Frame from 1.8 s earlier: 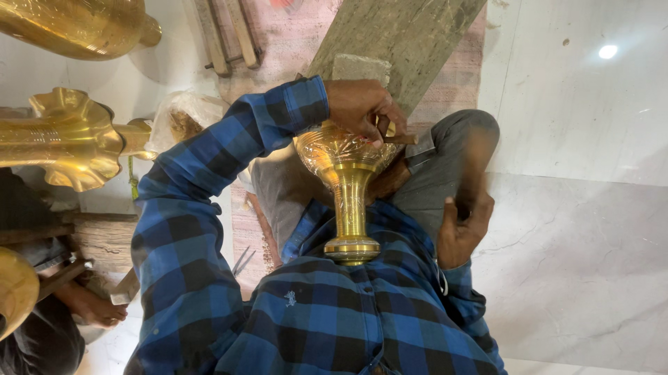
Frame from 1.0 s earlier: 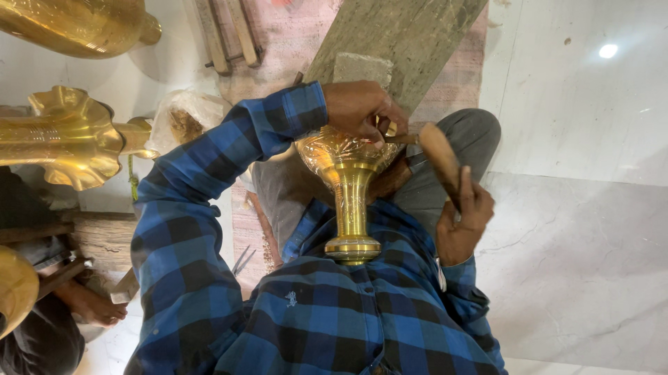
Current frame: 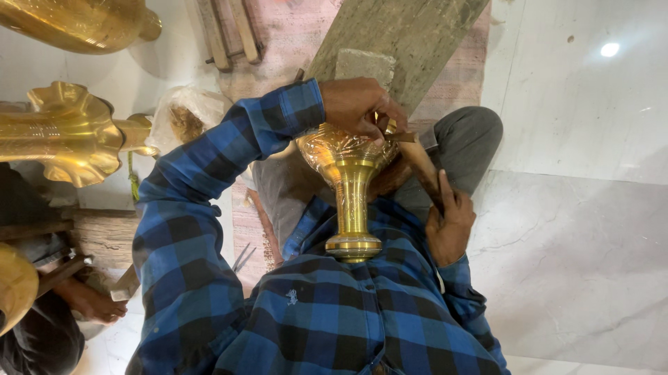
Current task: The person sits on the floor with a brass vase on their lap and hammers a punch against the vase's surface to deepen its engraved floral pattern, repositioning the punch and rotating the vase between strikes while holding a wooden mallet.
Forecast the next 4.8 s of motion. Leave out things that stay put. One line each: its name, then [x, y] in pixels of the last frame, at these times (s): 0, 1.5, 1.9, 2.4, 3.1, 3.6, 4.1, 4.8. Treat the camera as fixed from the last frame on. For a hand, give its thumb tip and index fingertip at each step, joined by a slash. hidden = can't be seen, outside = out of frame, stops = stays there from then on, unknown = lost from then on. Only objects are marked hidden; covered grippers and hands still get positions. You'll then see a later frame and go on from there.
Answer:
wooden mallet: [426, 173] [437, 142] [454, 113] [446, 114] [430, 153] [451, 162] [463, 170] [465, 166]
small metal punch: [399, 138] [373, 117] [376, 115] [373, 115] [389, 132] [393, 140] [392, 145] [388, 144]
left hand: [380, 142]/[405, 128] [371, 132]/[384, 106] [372, 133]/[384, 106] [366, 128]/[380, 99] [376, 143]/[397, 123] [378, 148]/[401, 135] stops
right hand: [435, 209]/[442, 173] [453, 178]/[461, 140] [481, 146]/[471, 110] [480, 142]/[462, 106] [441, 190]/[449, 151] [450, 188]/[472, 160] [448, 195]/[475, 176] [448, 190]/[465, 169]

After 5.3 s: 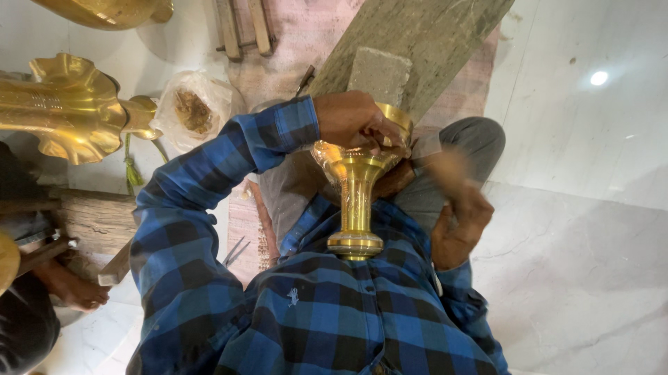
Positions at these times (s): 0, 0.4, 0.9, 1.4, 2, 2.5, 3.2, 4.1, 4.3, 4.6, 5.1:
wooden mallet: [454, 182] [458, 167] [468, 186] [429, 166] [439, 168] [428, 158] [477, 96] [455, 108] [449, 123] [452, 120] [463, 100]
small metal punch: [391, 150] [388, 144] [388, 151] [385, 146] [387, 144] [386, 124] [380, 118] [378, 124] [380, 125] [375, 117] [385, 118]
left hand: [377, 152]/[404, 143] [377, 150]/[399, 138] [375, 154]/[400, 145] [374, 148]/[396, 136] [378, 146]/[401, 136] [377, 140]/[396, 111] [373, 134]/[390, 108] [371, 134]/[387, 110] [372, 136]/[388, 113] [375, 131]/[389, 103] [379, 135]/[391, 104]
right hand: [445, 205]/[462, 184] [444, 198]/[472, 171] [448, 203]/[478, 187] [435, 206]/[450, 172] [437, 207]/[457, 174] [443, 196]/[450, 161] [479, 146]/[497, 89] [488, 148]/[488, 106] [486, 151]/[473, 122] [487, 162]/[481, 121] [490, 142]/[494, 97]

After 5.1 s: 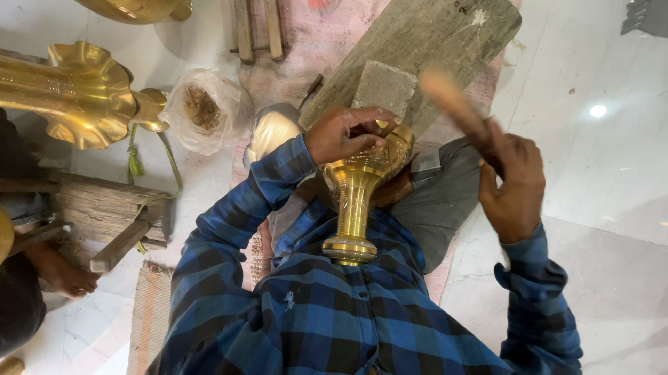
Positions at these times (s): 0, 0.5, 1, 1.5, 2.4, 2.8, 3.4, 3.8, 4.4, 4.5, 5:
wooden mallet: [464, 119] [461, 112] [459, 127] [449, 139] [455, 99] [475, 80] [462, 112] [477, 79] [458, 114] [444, 132] [463, 111]
small metal punch: [387, 130] [382, 129] [384, 119] [405, 118] [390, 115] [391, 116] [388, 115] [388, 117] [388, 112] [394, 115] [395, 116]
left hand: [380, 145]/[395, 117] [377, 143]/[389, 119] [382, 135]/[393, 108] [395, 139]/[416, 109] [388, 136]/[392, 106] [388, 135]/[395, 104] [388, 137]/[391, 105] [387, 137]/[391, 106] [388, 132]/[394, 99] [392, 134]/[401, 100] [391, 134]/[401, 101]
right hand: [487, 162]/[493, 118] [493, 148]/[490, 107] [496, 164]/[489, 125] [468, 173]/[466, 134] [492, 124]/[476, 87] [483, 127]/[492, 78] [498, 131]/[471, 100] [478, 124]/[498, 76] [475, 156]/[475, 114] [465, 163]/[464, 124] [495, 136]/[482, 103]

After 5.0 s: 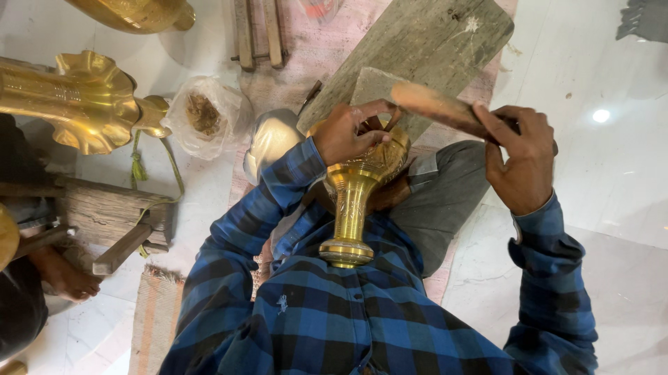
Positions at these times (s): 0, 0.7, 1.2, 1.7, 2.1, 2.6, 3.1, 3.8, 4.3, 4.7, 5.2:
wooden mallet: [459, 116] [452, 121] [450, 143] [464, 110] [472, 110] [432, 157] [448, 138] [489, 94] [497, 100] [468, 121] [476, 128]
small metal punch: [392, 121] [390, 124] [396, 122] [396, 124] [395, 124] [389, 111] [394, 116] [399, 118] [402, 118] [404, 118] [406, 124]
left hand: [389, 138]/[398, 106] [386, 140]/[393, 110] [392, 141]/[401, 107] [393, 142]/[399, 111] [392, 142]/[400, 111] [384, 129]/[392, 99] [388, 135]/[399, 101] [393, 134]/[402, 103] [395, 136]/[406, 104] [394, 135]/[409, 102] [394, 142]/[412, 107]
right hand: [492, 140]/[477, 108] [486, 146]/[472, 116] [478, 169]/[462, 137] [482, 149]/[474, 124] [494, 149]/[500, 112] [446, 191]/[451, 156] [468, 167]/[464, 133] [481, 147]/[507, 105] [481, 151]/[509, 110] [472, 161]/[485, 120] [468, 166]/[489, 129]

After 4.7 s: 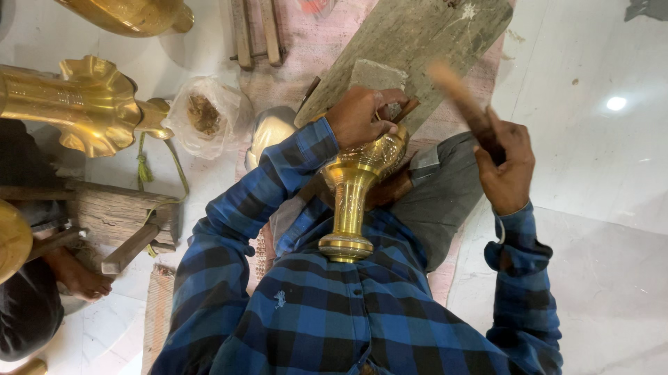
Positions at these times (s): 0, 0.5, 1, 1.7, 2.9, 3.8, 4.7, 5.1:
wooden mallet: [470, 111] [478, 118] [488, 118] [491, 118] [516, 120] [477, 143] [497, 157] [496, 174]
small metal punch: [404, 111] [407, 117] [408, 117] [405, 119] [407, 122] [411, 125] [413, 134] [413, 139]
left hand: [394, 129]/[409, 94] [395, 135]/[412, 100] [397, 136]/[414, 100] [392, 135]/[412, 102] [395, 138]/[415, 105] [399, 142]/[418, 112] [397, 145]/[419, 122] [397, 148]/[420, 131]
right hand: [476, 152]/[487, 109] [472, 158]/[492, 119] [471, 159]/[496, 125] [471, 167]/[502, 129] [478, 164]/[519, 132] [477, 184]/[495, 146] [459, 190]/[493, 166] [457, 198]/[496, 175]

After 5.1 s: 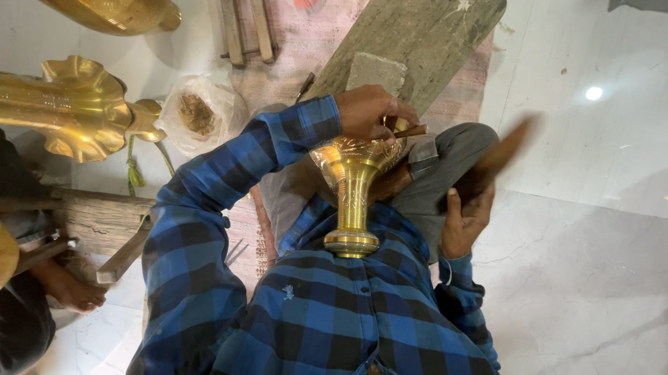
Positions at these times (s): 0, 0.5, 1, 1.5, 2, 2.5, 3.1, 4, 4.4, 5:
wooden mallet: [493, 164] [492, 174] [482, 181] [490, 186] [494, 190] [480, 189] [449, 177] [437, 175] [477, 200] [438, 179]
small metal punch: [409, 132] [410, 135] [408, 140] [407, 142] [401, 148] [401, 146] [402, 147] [398, 150] stops
left hand: [393, 142]/[416, 124] [394, 142]/[418, 126] [392, 148]/[416, 136] [389, 148]/[414, 137] [382, 153]/[408, 141] [387, 152]/[412, 141] [386, 155]/[411, 142] [383, 154]/[408, 144] [381, 155]/[406, 149] [378, 153]/[404, 149]
right hand: [455, 189]/[493, 165] [451, 195]/[495, 177] [448, 200]/[489, 184] [448, 202]/[495, 192] [448, 207]/[493, 201] [444, 206]/[485, 195] [437, 205]/[463, 181] [432, 207]/[451, 182] [446, 208]/[486, 200] [437, 208]/[455, 186]

